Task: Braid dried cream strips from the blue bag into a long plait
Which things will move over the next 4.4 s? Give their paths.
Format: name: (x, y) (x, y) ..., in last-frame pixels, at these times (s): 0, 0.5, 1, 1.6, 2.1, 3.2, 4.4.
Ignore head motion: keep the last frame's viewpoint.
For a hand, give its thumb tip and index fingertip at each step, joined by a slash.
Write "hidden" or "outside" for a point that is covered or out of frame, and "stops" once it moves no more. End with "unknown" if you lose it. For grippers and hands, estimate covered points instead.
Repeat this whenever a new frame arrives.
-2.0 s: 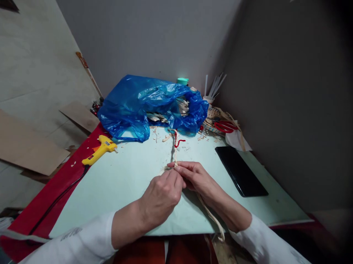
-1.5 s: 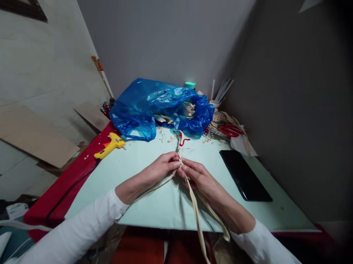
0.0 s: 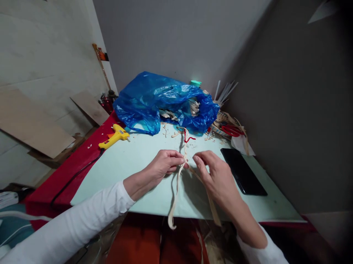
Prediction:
left hand: (188, 161)/(186, 163) (186, 163)/(184, 159) (187, 170)/(190, 174) (195, 161)/(190, 165) (188, 166)/(187, 172) (189, 166)/(190, 166) (186, 165)/(186, 172)
right hand: (193, 159)/(191, 163) (184, 161)/(187, 173) (187, 162)/(184, 171) (188, 163)/(184, 167) (190, 167)/(189, 173) (193, 162)/(187, 161) (188, 166)/(190, 172)

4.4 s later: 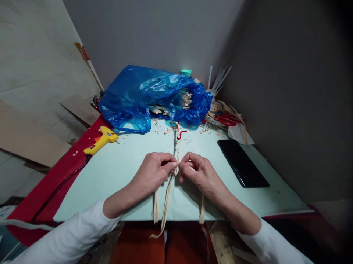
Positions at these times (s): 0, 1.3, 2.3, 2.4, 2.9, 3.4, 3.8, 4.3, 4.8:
left hand: (178, 163)/(179, 171) (183, 165)/(179, 167) (180, 168)/(179, 174) (181, 166)/(179, 172) (181, 167)/(180, 170) (178, 168)/(178, 171) (183, 180)/(183, 181) (179, 161)/(180, 163) (187, 168)/(185, 167)
right hand: (180, 164)/(182, 170) (181, 165)/(181, 173) (185, 180)/(175, 180) (184, 184)/(176, 180) (178, 163)/(179, 174) (181, 166)/(185, 183) (183, 164)/(186, 183) (185, 163)/(187, 181) (183, 170)/(179, 175)

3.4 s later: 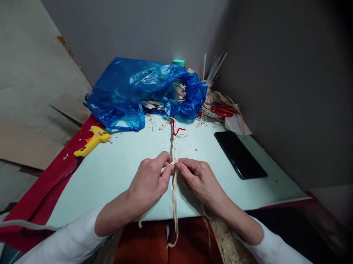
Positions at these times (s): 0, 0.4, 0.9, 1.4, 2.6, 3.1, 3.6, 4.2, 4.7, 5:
left hand: (173, 165)/(173, 168) (179, 177)/(180, 178) (173, 158)/(175, 160) (182, 164)/(180, 163) (180, 164)/(180, 167) (177, 167)/(177, 168) (181, 184)/(183, 190) (183, 163)/(179, 169) (178, 168)/(177, 180) (179, 168)/(173, 185)
right hand: (177, 163)/(181, 180) (178, 161)/(182, 180) (181, 160)/(183, 178) (178, 167)/(174, 172) (188, 170)/(184, 169) (179, 166)/(182, 179) (180, 166)/(179, 176) (181, 165)/(177, 174) (184, 170)/(186, 178) (187, 177)/(180, 186)

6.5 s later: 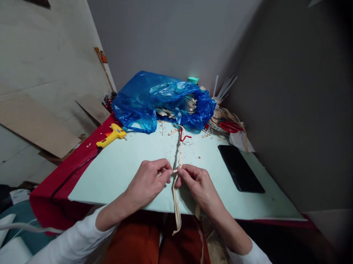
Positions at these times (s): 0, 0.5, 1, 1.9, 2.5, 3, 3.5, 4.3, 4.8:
left hand: (172, 170)/(172, 177) (192, 185)/(187, 193) (186, 167)/(185, 175) (181, 172)/(177, 180) (182, 174)/(184, 178) (174, 181)/(177, 188) (178, 171)/(177, 179) (182, 176)/(181, 183) (178, 175)/(177, 182)
right hand: (178, 168)/(178, 185) (184, 166)/(180, 174) (184, 168)/(181, 179) (182, 196)/(172, 180) (181, 170)/(175, 170) (180, 171)/(177, 185) (182, 173)/(178, 185) (180, 189)/(176, 194) (180, 176)/(176, 172)

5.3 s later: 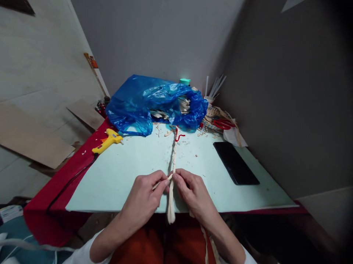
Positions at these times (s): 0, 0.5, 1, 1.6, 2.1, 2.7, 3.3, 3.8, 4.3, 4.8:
left hand: (169, 179)/(168, 191) (181, 198)/(182, 206) (182, 173)/(182, 179) (179, 175)/(182, 180) (175, 178)/(175, 182) (174, 195)/(177, 205) (181, 176)/(181, 179) (181, 180)/(181, 190) (178, 180)/(179, 185) (176, 177)/(176, 184)
right hand: (174, 174)/(174, 186) (179, 172)/(171, 179) (179, 176)/(174, 189) (179, 198)/(170, 198) (173, 173)/(170, 178) (173, 173)/(170, 182) (178, 177)/(170, 174) (182, 187)/(182, 197) (176, 212)/(169, 216) (173, 141)/(176, 139)

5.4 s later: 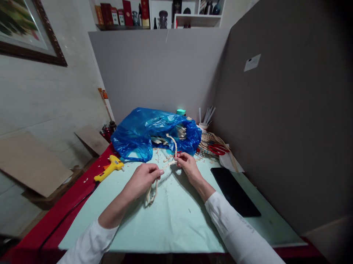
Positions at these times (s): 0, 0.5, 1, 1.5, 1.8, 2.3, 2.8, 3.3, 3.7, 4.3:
cream strip plait with red tie: (170, 164) (178, 162) (175, 156) (176, 152) (177, 155) (175, 154) (176, 156) (172, 159) (171, 158) (174, 161)
left hand: (164, 170)/(158, 181) (162, 170)/(160, 171) (166, 158)/(172, 158) (177, 160)/(175, 162) (178, 162)/(175, 166) (179, 157)/(177, 163) (178, 161)/(176, 167) (174, 163)/(174, 169) (173, 163)/(174, 170) (174, 158)/(173, 164)
right hand: (174, 157)/(178, 158) (183, 150)/(185, 149) (173, 156)/(176, 155) (175, 154)/(175, 156) (177, 154)/(177, 153) (177, 152)/(180, 155) (176, 156)/(182, 153) (171, 161)/(174, 162) (170, 157)/(174, 156) (179, 153)/(176, 161)

